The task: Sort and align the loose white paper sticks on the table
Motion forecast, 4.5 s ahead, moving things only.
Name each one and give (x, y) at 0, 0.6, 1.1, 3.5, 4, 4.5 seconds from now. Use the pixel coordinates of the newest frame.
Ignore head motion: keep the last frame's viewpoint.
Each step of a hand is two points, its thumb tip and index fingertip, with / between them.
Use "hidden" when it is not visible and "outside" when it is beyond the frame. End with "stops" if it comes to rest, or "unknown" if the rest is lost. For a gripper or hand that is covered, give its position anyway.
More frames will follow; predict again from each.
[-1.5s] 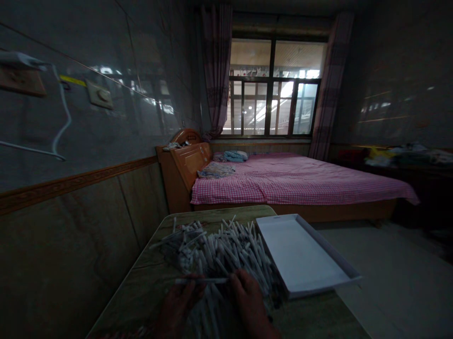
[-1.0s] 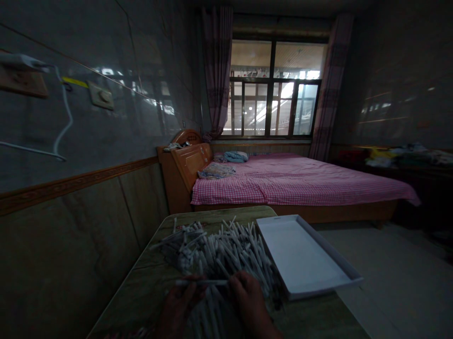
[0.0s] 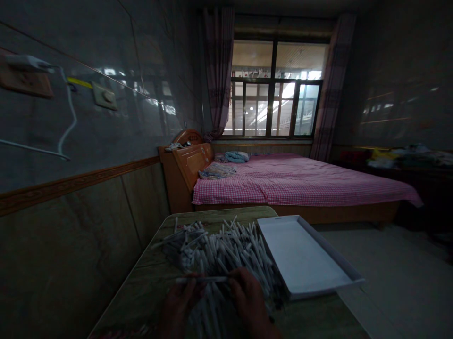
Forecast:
white paper stick: (202, 280) (203, 280) (199, 282) (198, 292) hidden hidden
left hand: (197, 280)/(194, 278) (201, 278)/(196, 282) (196, 276)/(192, 285) (199, 278)/(202, 284) (181, 274)/(186, 286) (180, 284)/(182, 272)
right hand: (232, 281)/(228, 284) (231, 282)/(225, 285) (227, 284)/(221, 283) (208, 305)/(204, 325) unknown

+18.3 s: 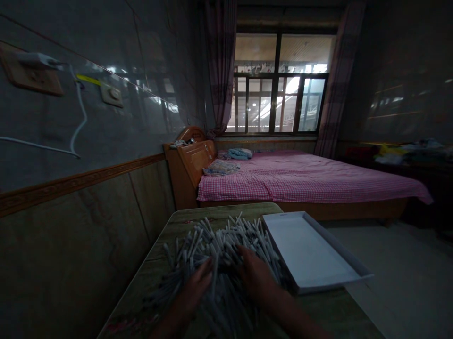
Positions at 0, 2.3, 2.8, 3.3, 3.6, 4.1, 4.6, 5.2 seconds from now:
left hand: (212, 267)/(213, 257) (159, 304)/(163, 298) (201, 294)/(201, 275) (200, 282)/(205, 284) (206, 286)/(208, 285) (205, 284)/(206, 284) (200, 287)/(205, 284) (197, 280)/(200, 283)
right hand: (242, 268)/(232, 252) (213, 319)/(210, 311) (235, 279)/(231, 283) (233, 287)/(228, 295) (231, 287)/(232, 304) (232, 291)/(230, 299) (232, 293)/(227, 286) (243, 272)/(238, 267)

